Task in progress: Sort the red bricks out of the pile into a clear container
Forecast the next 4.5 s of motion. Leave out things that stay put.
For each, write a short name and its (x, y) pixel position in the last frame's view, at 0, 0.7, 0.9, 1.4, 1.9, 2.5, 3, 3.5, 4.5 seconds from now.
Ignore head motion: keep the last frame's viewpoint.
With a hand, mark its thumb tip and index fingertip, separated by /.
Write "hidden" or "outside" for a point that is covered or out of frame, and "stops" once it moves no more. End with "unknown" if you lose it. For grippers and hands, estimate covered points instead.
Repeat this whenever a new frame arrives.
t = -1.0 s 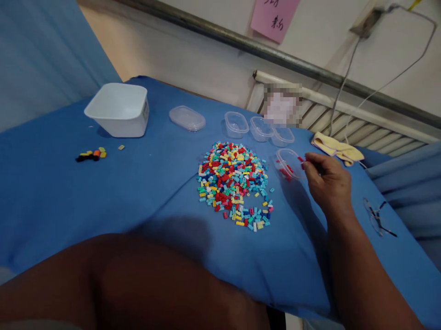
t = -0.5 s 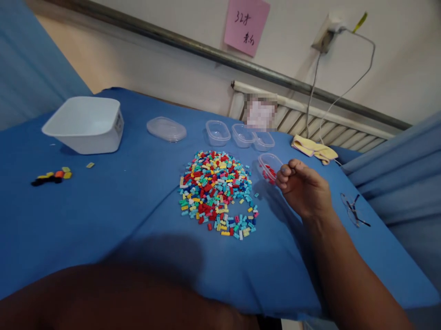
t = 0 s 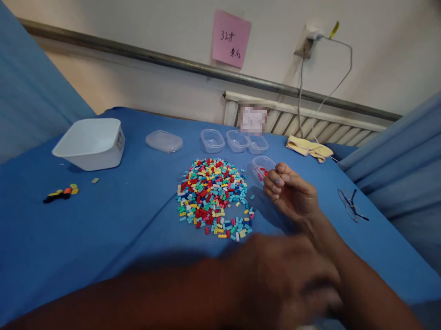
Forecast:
pile of small multicolored bricks: (214, 193) (214, 193) (214, 193) (214, 193) (214, 193) (214, 193) (214, 193) (218, 201) (233, 193)
left hand: (332, 307)/(326, 287) (249, 178)/(246, 191) (238, 164)/(236, 185) (239, 162)/(237, 176) (192, 129)/(196, 162) (173, 143)/(191, 152) (171, 136)/(181, 155) (225, 173)/(220, 160) (233, 196)/(232, 173)
right hand: (280, 178)/(281, 175) (264, 190)/(261, 184) (265, 188)/(262, 184) (255, 198)/(254, 200) (233, 246)/(230, 234) (230, 236)/(226, 237) (273, 177)/(272, 168) (265, 183)/(271, 169) (231, 210)/(232, 182)

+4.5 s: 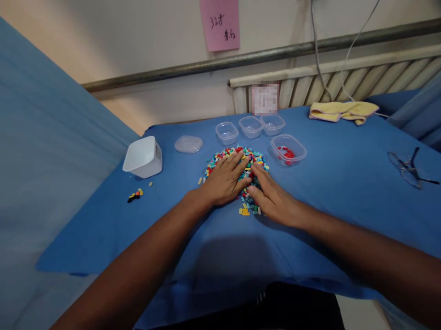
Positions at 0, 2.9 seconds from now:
pile of small multicolored bricks: (240, 174) (237, 183)
left hand: (250, 178)/(247, 157) (252, 223)/(245, 194)
right hand: (248, 191)/(247, 166) (263, 201)/(256, 201)

